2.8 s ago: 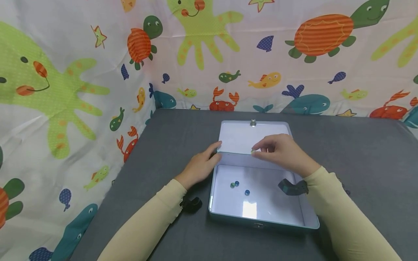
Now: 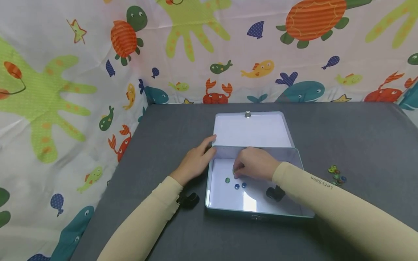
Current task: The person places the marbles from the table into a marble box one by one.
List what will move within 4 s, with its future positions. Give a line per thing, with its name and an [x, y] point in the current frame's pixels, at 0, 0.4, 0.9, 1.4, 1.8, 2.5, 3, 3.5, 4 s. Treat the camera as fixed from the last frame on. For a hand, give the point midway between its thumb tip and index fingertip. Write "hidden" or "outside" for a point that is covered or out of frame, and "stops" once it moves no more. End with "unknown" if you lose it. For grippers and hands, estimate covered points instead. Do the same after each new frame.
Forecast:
yellow-green glass marble: [233, 176] [234, 178] [240, 182] stops
right hand: [236, 175] [235, 172] [235, 164] [249, 154] [268, 153] [304, 152] [319, 159] [329, 163] [333, 166]

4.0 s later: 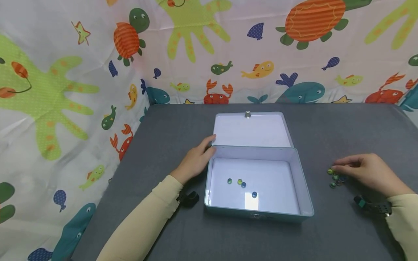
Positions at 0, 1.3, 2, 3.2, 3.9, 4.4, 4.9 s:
yellow-green glass marble: [333, 168] [327, 163] [307, 153] [263, 145] [239, 150] [228, 152] [222, 162]
right hand: [332, 167] [324, 163] [309, 154] [263, 147] [240, 152] [231, 153] [224, 163]

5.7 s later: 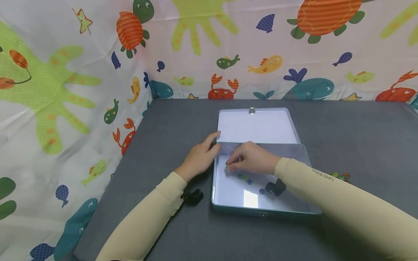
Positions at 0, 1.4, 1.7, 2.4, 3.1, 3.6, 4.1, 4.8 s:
yellow-green glass marble: [227, 168] [233, 180] stops
right hand: [229, 168] [232, 171] [231, 167] [251, 153] [296, 151] [322, 152] [332, 159] [332, 172]

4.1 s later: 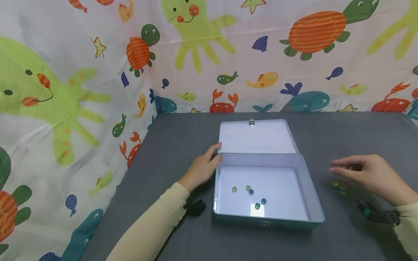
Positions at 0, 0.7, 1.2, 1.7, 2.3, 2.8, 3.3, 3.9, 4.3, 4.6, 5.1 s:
yellow-green glass marble: [335, 184] [332, 182] [332, 184] [329, 181] [320, 168] [305, 157] [285, 151] [262, 150] [247, 154] [240, 156] [233, 171]
right hand: [329, 167] [331, 180] [333, 182] [331, 181] [318, 165] [306, 157] [284, 151] [261, 152] [247, 155] [240, 158] [232, 171]

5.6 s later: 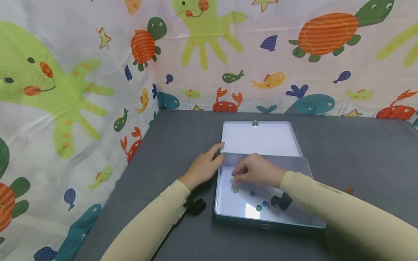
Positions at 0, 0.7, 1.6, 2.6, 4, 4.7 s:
yellow-green glass marble: [234, 180] [237, 189] stops
right hand: [234, 179] [237, 186] [238, 164] [277, 155] [338, 181] [350, 189]

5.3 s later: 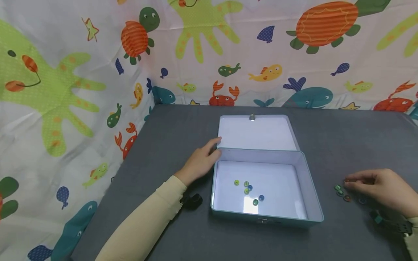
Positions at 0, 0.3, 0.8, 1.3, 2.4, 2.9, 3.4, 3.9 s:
red-orange glass marble: [346, 181] [343, 176] [332, 172] [323, 165] [296, 152] [278, 149] [264, 150] [247, 155]
right hand: [346, 182] [342, 178] [330, 172] [321, 166] [297, 155] [279, 152] [266, 152] [250, 156]

